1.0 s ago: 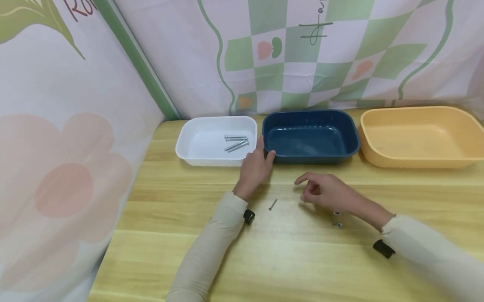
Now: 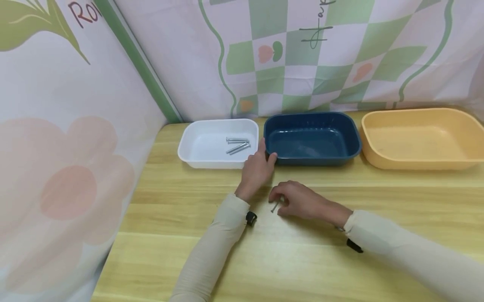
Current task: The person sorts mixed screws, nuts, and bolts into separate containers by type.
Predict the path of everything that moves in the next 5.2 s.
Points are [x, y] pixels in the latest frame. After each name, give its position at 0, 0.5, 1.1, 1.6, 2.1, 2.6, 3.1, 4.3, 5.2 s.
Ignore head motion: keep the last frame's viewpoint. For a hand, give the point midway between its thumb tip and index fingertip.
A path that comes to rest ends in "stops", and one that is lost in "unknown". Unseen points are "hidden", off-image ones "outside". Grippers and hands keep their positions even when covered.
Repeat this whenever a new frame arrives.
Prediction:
small dark screw: [275, 206] [275, 208] [277, 205] [293, 169] [306, 152] [307, 151] [312, 152] stops
right hand: [284, 207] [285, 210] [289, 204] [305, 169] [317, 152] [317, 152] [325, 151] [339, 209] [338, 222]

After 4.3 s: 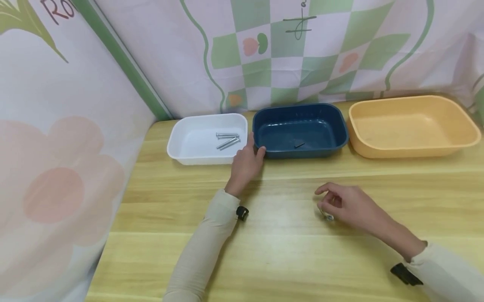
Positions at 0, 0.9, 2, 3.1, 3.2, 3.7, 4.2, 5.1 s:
small thin screw: hidden hidden [303, 196] [303, 141] [302, 140] [301, 140] [308, 125] [308, 125]
left hand: [268, 139] [268, 139] [268, 139] [267, 139] [268, 139] [268, 139] [267, 140] [283, 158]
right hand: [327, 199] [327, 212] [317, 197] [315, 145] [315, 143] [314, 143] [315, 139] [413, 120]

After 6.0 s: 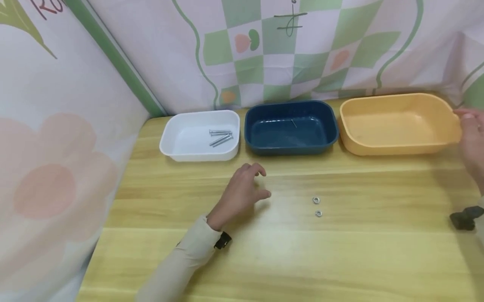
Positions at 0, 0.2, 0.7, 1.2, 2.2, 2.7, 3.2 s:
silver hex nut: [319, 213] [319, 213] [319, 213] [319, 213] [320, 214] [323, 206] [341, 185]
left hand: [278, 185] [283, 200] [312, 213] [321, 213] [331, 217] [334, 208] [352, 186]

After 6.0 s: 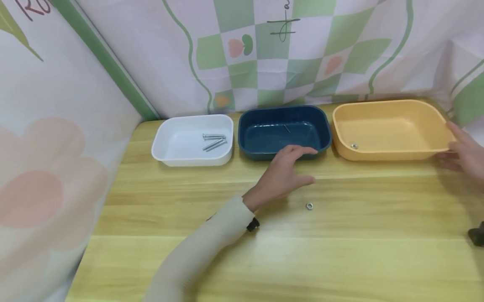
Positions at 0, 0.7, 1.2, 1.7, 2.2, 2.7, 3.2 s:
silver hex nut: [309, 206] [309, 206] [309, 206] [310, 207] [314, 201] [333, 184] [352, 166]
left hand: [326, 166] [301, 197] [316, 207] [324, 209] [328, 206] [346, 187] [366, 167]

